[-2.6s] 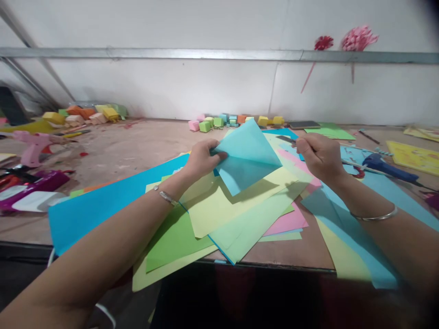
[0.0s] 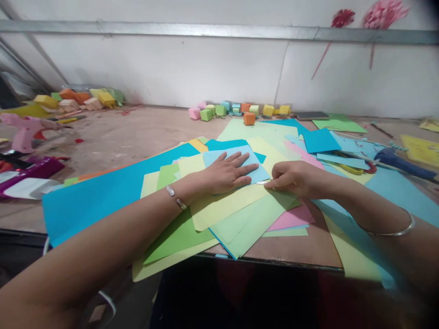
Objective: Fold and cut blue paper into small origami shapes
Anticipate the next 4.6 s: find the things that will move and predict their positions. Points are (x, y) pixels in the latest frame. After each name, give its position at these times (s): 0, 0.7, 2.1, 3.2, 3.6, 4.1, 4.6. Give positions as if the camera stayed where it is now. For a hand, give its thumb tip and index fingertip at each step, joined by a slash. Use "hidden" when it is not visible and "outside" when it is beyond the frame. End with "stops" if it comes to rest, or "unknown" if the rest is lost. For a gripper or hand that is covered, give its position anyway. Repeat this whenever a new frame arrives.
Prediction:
light blue paper square: (239, 164) (233, 162) (239, 167) (297, 125) (289, 131) (289, 132) (272, 152)
slim metal knife: (266, 184) (235, 192) hidden hidden hidden hidden hidden
blue folded paper piece: (237, 143) (237, 143) (237, 143) (238, 150) (250, 125) stops
long blue paper strip: hidden hidden hidden (235, 167) (241, 149) (243, 151) (228, 143)
left hand: (252, 179)/(258, 166) (250, 181)/(257, 166) (224, 158)/(227, 141) (224, 152)/(218, 138) (216, 147)/(225, 135) (227, 154)/(231, 141) (205, 142)/(214, 141)
right hand: (271, 186)/(266, 191) (244, 196)/(241, 201) (279, 165)/(271, 162) (306, 137)/(317, 144) (298, 143)/(308, 148) (298, 142)/(308, 147) (290, 152)/(292, 147)

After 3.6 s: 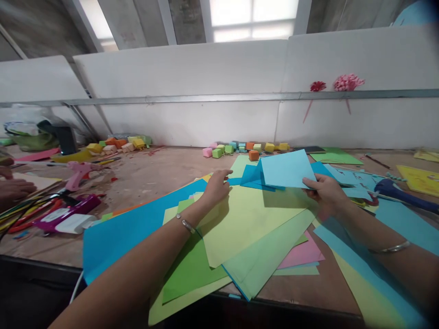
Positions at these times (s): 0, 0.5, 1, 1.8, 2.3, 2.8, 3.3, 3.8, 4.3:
light blue paper square: (288, 169) (288, 170) (276, 186) (272, 188) stops
blue folded paper triangle: (227, 181) (227, 181) (227, 181) (227, 181) (230, 170) (236, 169) (267, 201) (268, 201) (271, 209)
long blue paper strip: (248, 184) (250, 185) (237, 180) (286, 189) (349, 177) (368, 189) stops
left hand: (226, 183)/(234, 171) (236, 188)/(239, 176) (217, 178)/(224, 177) (248, 174)/(248, 171) (232, 183)/(230, 187) (232, 168)/(232, 163) (267, 201)/(260, 180) (266, 199)/(259, 194) (264, 195)/(261, 195)
right hand: (298, 179)/(308, 182) (298, 178)/(307, 182) (292, 186)/(293, 181) (279, 200)/(278, 192) (344, 168)/(356, 169) (300, 178)/(298, 171) (278, 197)/(276, 180) (290, 186)/(284, 187) (294, 182)/(293, 190)

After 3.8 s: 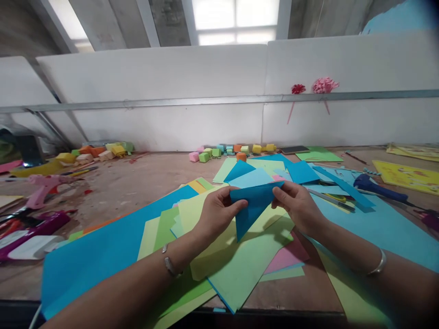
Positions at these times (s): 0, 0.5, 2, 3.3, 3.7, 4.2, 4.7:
blue folded paper triangle: (252, 205) (254, 212) (251, 180) (247, 185) stops
left hand: (249, 202)/(243, 198) (248, 199)/(245, 199) (233, 192)/(233, 191) (231, 178)/(227, 197) (226, 174)/(223, 192) (231, 180)/(232, 188) (228, 178)/(228, 187)
right hand: (271, 188)/(267, 189) (276, 183)/(276, 191) (274, 187)/(279, 187) (258, 208)/(269, 212) (261, 206)/(271, 212) (261, 204)/(274, 211) (259, 206)/(268, 214)

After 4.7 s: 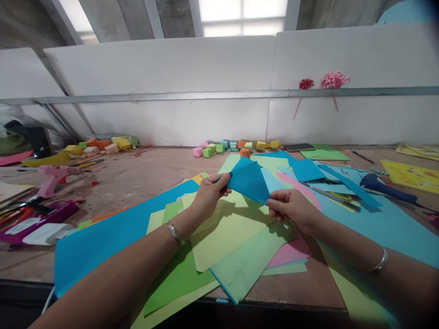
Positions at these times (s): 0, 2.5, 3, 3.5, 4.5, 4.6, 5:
blue folded paper triangle: (250, 181) (230, 180) (229, 179) (229, 179) (221, 176) stops
yellow and red handled scissors: (344, 196) (344, 196) (343, 187) (348, 175) (266, 179) (262, 177) (245, 173)
left hand: (233, 173)/(232, 182) (242, 194)/(246, 194) (242, 194)/(245, 194) (241, 193)/(244, 194) (242, 185)/(239, 189) (246, 186)/(241, 193) (246, 187)/(240, 192)
right hand: (263, 203)/(272, 210) (348, 174)/(357, 181) (332, 188)/(336, 183) (347, 174)/(350, 174) (266, 204)/(266, 186) (258, 201)/(261, 189) (243, 195)/(247, 184)

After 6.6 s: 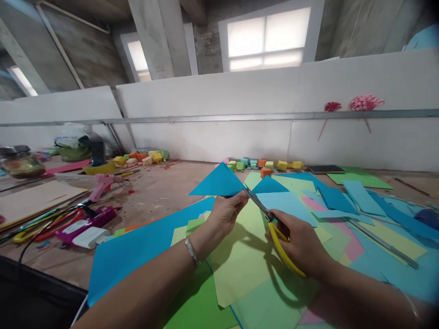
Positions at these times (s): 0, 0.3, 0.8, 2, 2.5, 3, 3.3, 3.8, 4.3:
blue folded paper triangle: (219, 183) (220, 182) (220, 183) (223, 181) (226, 181) (228, 182) stops
left hand: (249, 191)/(242, 191) (250, 190)/(243, 191) (250, 191)/(243, 191) (239, 188)/(238, 192) (246, 189)/(244, 194) (249, 191)/(246, 197) stops
right hand: (269, 231)/(266, 219) (271, 233)/(267, 216) (273, 233)/(267, 214) (274, 232)/(265, 214) (277, 233)/(267, 214) stops

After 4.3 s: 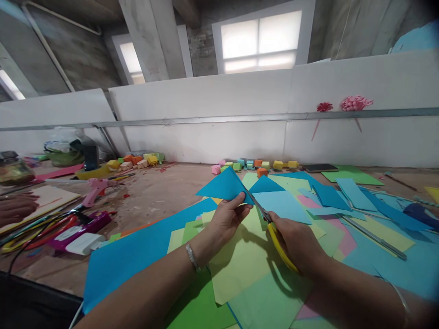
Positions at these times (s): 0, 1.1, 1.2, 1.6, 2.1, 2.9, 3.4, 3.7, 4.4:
blue folded paper triangle: (226, 185) (229, 186) (229, 186) (230, 187) (229, 188) (231, 186) (240, 194) (239, 194) (244, 202)
yellow and red handled scissors: (263, 212) (264, 210) (264, 210) (264, 211) (265, 213) (265, 211) (268, 210) (269, 212) (281, 201)
left hand: (245, 192)/(241, 199) (247, 195)/(245, 200) (247, 196)/(245, 200) (248, 196)/(245, 200) (248, 197)/(246, 201) (253, 197)/(250, 201) (264, 206)/(260, 211) (262, 205)/(257, 210) (270, 214)/(260, 219)
right hand: (275, 230)/(267, 216) (276, 229)/(267, 209) (275, 229)/(267, 213) (276, 233)/(268, 223) (277, 232)/(269, 225) (277, 232)/(266, 208) (277, 231)/(267, 207) (275, 231)/(264, 211) (271, 217)/(272, 200)

